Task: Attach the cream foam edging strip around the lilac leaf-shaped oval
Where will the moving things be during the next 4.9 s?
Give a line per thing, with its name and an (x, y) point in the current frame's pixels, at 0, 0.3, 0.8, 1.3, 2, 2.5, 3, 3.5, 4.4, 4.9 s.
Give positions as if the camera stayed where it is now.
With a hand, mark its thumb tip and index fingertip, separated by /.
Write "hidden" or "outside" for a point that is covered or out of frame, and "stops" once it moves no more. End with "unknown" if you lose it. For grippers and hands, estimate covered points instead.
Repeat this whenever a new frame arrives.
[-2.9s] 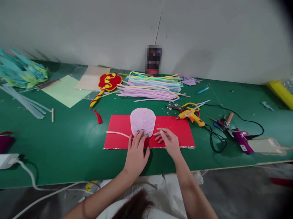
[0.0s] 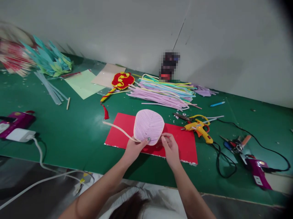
left hand: (150, 139)/(149, 132) (151, 139)/(150, 133) (152, 140)/(151, 134) (150, 141)/(151, 134) (152, 141)/(151, 135) (153, 143)/(152, 137) (153, 142)/(153, 137) (153, 143)/(153, 138) (151, 139)/(150, 133) (151, 139)/(150, 135)
right hand: (163, 137)/(161, 136) (158, 140)/(157, 140) (157, 141)/(155, 142) (158, 142)/(156, 141) (158, 141)/(156, 143) (158, 141)/(155, 137) (158, 140)/(154, 137) (161, 139)/(159, 140) (162, 138)/(160, 140) (164, 137)/(161, 137)

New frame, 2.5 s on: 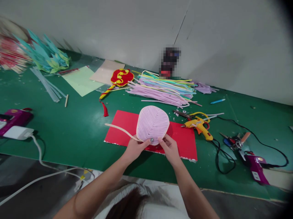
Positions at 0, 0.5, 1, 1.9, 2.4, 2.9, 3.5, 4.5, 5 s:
left hand: (153, 140)/(152, 135) (153, 139)/(153, 134) (153, 140)/(153, 135) (151, 136)/(150, 130) (151, 136)/(150, 132) (151, 136)/(150, 133) (147, 133)/(147, 126) (153, 137)/(151, 134) (153, 137)/(151, 133)
right hand: (158, 138)/(155, 134) (159, 137)/(154, 134) (161, 136)/(159, 137) (162, 135)/(160, 137) (164, 134)/(161, 134) (165, 134)/(160, 131) (165, 134)/(160, 133) (167, 133)/(160, 128) (164, 135)/(160, 130)

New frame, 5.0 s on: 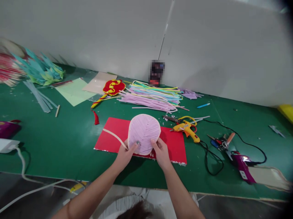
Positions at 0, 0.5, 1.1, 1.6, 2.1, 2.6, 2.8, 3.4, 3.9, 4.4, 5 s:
lilac leaf-shaped oval with cream edging: (144, 134) (144, 135) (143, 133) (145, 132) (146, 129) (150, 128) (154, 127) (146, 128) (145, 133) (137, 128) (136, 129)
left hand: (140, 142)/(141, 138) (141, 143)/(142, 138) (136, 140)/(137, 136) (140, 145)/(140, 138) (143, 148)/(142, 138) (114, 134)/(111, 125) (118, 138)/(118, 130) (132, 138)/(133, 135) (133, 138)/(134, 134) (131, 137)/(130, 130) (132, 140)/(131, 132)

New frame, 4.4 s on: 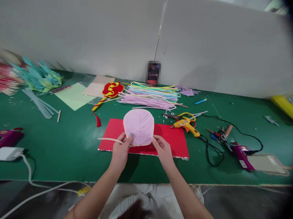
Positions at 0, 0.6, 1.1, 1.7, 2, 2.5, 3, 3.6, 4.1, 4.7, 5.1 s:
lilac leaf-shaped oval with cream edging: (139, 127) (139, 128) (139, 129) (138, 127) (139, 129) (139, 128) (138, 128) (141, 129) (145, 128) (148, 128) (149, 127)
left hand: (134, 135)/(132, 130) (136, 139)/(133, 132) (136, 140)/(134, 133) (135, 139)/(132, 131) (136, 140)/(133, 132) (136, 139)/(133, 131) (135, 139)/(133, 131) (137, 139)/(136, 133) (140, 137)/(139, 130) (144, 137)/(143, 131) (144, 138)/(143, 132)

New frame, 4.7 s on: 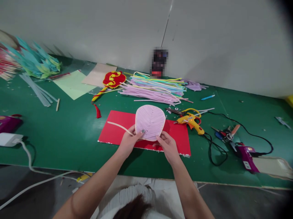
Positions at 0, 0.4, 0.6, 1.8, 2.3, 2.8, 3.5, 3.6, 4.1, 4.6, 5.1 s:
lilac leaf-shaped oval with cream edging: (150, 122) (151, 122) (150, 121) (150, 108) (149, 110) (149, 108) stops
left hand: (145, 131)/(144, 125) (145, 132)/(144, 126) (145, 132)/(144, 126) (147, 116)/(146, 111) stops
right hand: (157, 137)/(155, 132) (158, 136)/(156, 133) (159, 135)/(156, 132) (157, 116)/(153, 116) (159, 118)/(153, 119) (157, 120)/(155, 117) (160, 118)/(157, 119) (161, 118)/(159, 117) stops

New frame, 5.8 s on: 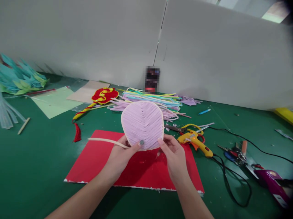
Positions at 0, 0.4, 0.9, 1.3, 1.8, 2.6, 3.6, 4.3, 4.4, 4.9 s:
right hand: (158, 139)/(158, 138) (161, 138)/(159, 138) (162, 138)/(160, 137) (163, 138)/(161, 139) (168, 136)/(161, 136) (166, 136)/(160, 138) (167, 139)/(164, 136) stops

